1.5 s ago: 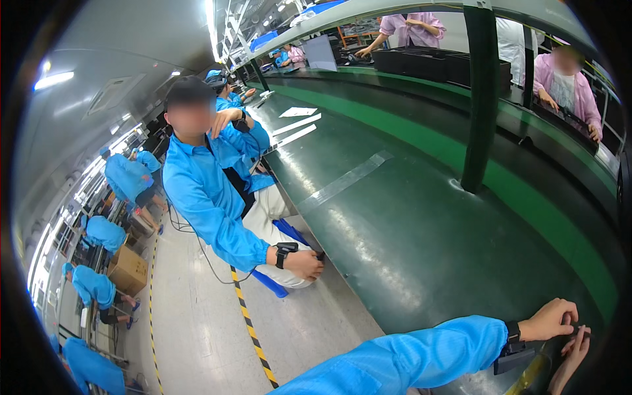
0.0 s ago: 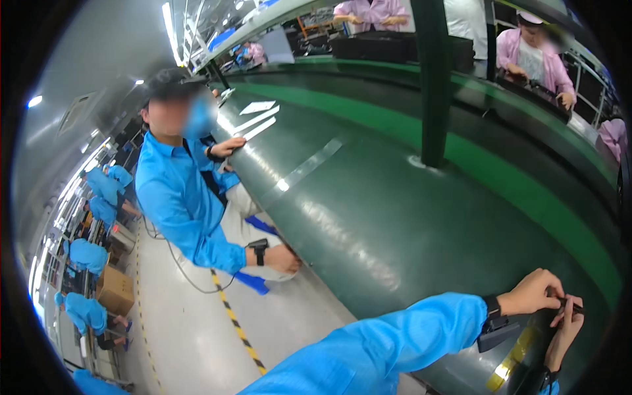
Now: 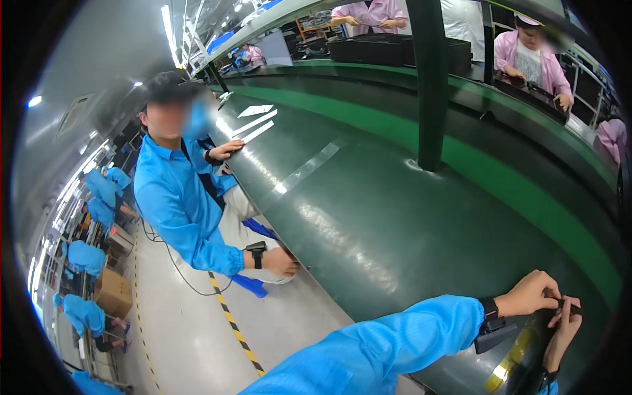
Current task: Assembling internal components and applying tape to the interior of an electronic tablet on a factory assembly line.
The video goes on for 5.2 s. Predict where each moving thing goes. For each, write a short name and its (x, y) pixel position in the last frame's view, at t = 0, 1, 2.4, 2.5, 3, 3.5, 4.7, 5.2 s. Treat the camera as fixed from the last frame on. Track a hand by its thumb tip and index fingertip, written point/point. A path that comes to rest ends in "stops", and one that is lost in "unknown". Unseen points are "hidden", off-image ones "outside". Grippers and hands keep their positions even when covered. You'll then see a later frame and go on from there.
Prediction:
black tweezers: (569, 306) (570, 321) (554, 254) (555, 257) (556, 248) (545, 217) hidden hidden
left hand: (554, 304)/(555, 299) (554, 303)/(552, 306) (451, 269)/(430, 277) (463, 274)/(448, 274) (536, 249)/(532, 240) (517, 197)/(510, 191) (461, 136)/(451, 131) (511, 201)/(509, 194)
right hand: (568, 300)/(564, 300) (572, 302)/(566, 304) (550, 268)/(546, 273) (551, 268)/(546, 272) (551, 263)/(546, 270) (549, 253)/(549, 252) (538, 231)/(542, 230) (544, 241)/(542, 243)

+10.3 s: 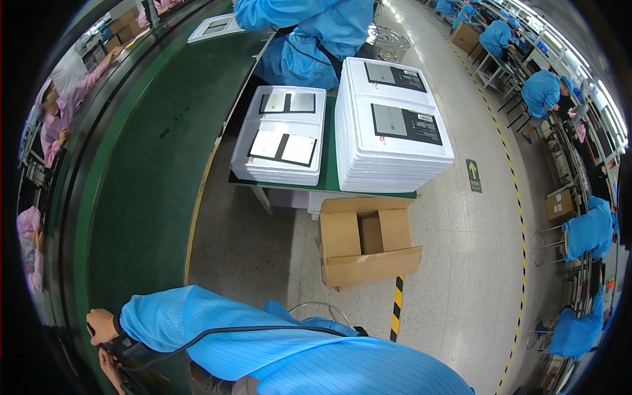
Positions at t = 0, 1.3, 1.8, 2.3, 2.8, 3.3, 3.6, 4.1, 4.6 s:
left hand: (100, 348)/(103, 345) (107, 339)/(105, 336) (100, 344)/(104, 340) (100, 336)/(101, 331) (102, 339)/(91, 328) (117, 339)/(87, 333) (123, 341)/(88, 332) (138, 349)/(105, 331) (133, 342)/(95, 330)
right hand: (96, 340)/(99, 334) (99, 325)/(100, 322) (96, 312)/(97, 311) (101, 297)/(103, 295) (103, 299)/(108, 299) (113, 316)/(115, 312) (115, 320)/(119, 317) (97, 309)/(106, 313) (96, 312)/(106, 312)

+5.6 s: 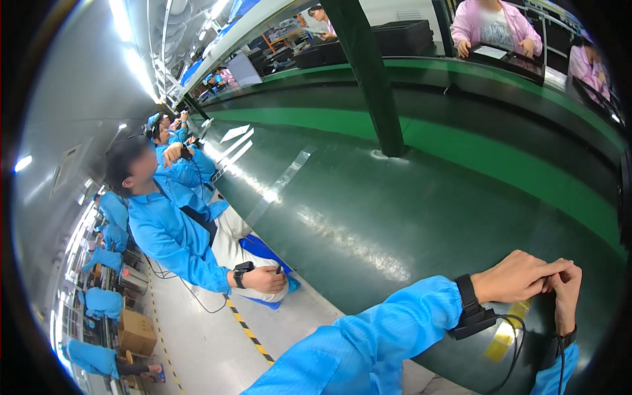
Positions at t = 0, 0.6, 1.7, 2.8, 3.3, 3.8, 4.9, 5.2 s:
black tweezers: hidden (540, 277) (550, 258) (535, 271) (535, 267) (542, 259) (558, 251) (558, 250)
left hand: (541, 280)/(570, 257) (527, 293)/(558, 250) (535, 292)/(562, 232) (529, 292)/(555, 252) (526, 289)/(556, 249) (533, 261)/(554, 240) (535, 264)/(535, 258) (535, 268)/(533, 263)
right hand: (554, 273)/(548, 275) (552, 264)/(546, 269) (547, 258)/(540, 259) (535, 263)/(530, 260) (536, 259)/(531, 258) (540, 263)/(531, 269) (549, 258)/(544, 252) (545, 259)/(541, 264)

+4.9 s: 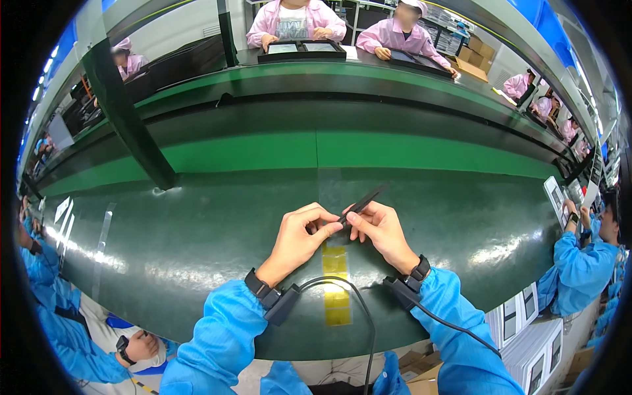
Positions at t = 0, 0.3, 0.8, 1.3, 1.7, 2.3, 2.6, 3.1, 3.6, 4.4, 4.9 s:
black tweezers: (360, 204) (360, 203) (360, 205) (360, 214) (363, 216) (372, 212) (380, 212) (378, 212) (378, 210) (383, 210) (377, 215)
left hand: (339, 227)/(336, 221) (341, 230)/(337, 226) (336, 225)/(334, 222) (322, 221)/(321, 211) (327, 220)/(324, 200) (322, 211)/(321, 183) (323, 196)/(331, 179) (330, 197)/(341, 183) (330, 197)/(341, 184) (336, 199)/(348, 187) (318, 192)/(344, 182)
right hand: (350, 215)/(345, 212) (347, 217)/(348, 223) (345, 217)/(344, 220) (341, 216)/(336, 214) (342, 216)/(337, 212) (354, 208)/(349, 211) (370, 207)/(366, 209) (373, 203)/(370, 208) (376, 200)/(371, 206) (374, 201)/(372, 205) (370, 205)/(368, 211)

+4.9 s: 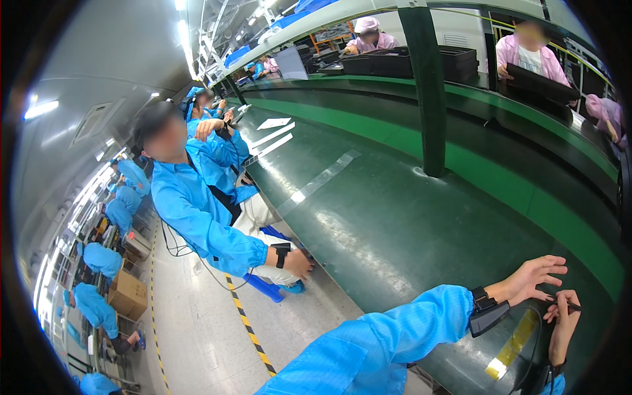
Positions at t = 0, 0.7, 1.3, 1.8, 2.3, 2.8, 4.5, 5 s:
black tweezers: (565, 304) (566, 306) (569, 305) (566, 304) (564, 302) (566, 301) (557, 281) (569, 289)
left hand: (550, 259)/(564, 262) (546, 254)/(563, 261) (548, 258)/(563, 271) (547, 258)/(559, 271) (546, 256)/(559, 270) (544, 260)/(556, 277) (540, 287)/(545, 284) (560, 291)/(564, 293)
right hand: (564, 293)/(559, 297) (566, 296)/(559, 300) (573, 297)/(562, 299) (565, 295)/(560, 298) (556, 298)/(559, 298) (551, 297)/(556, 291) (560, 275)/(554, 278) (579, 283)/(575, 289)

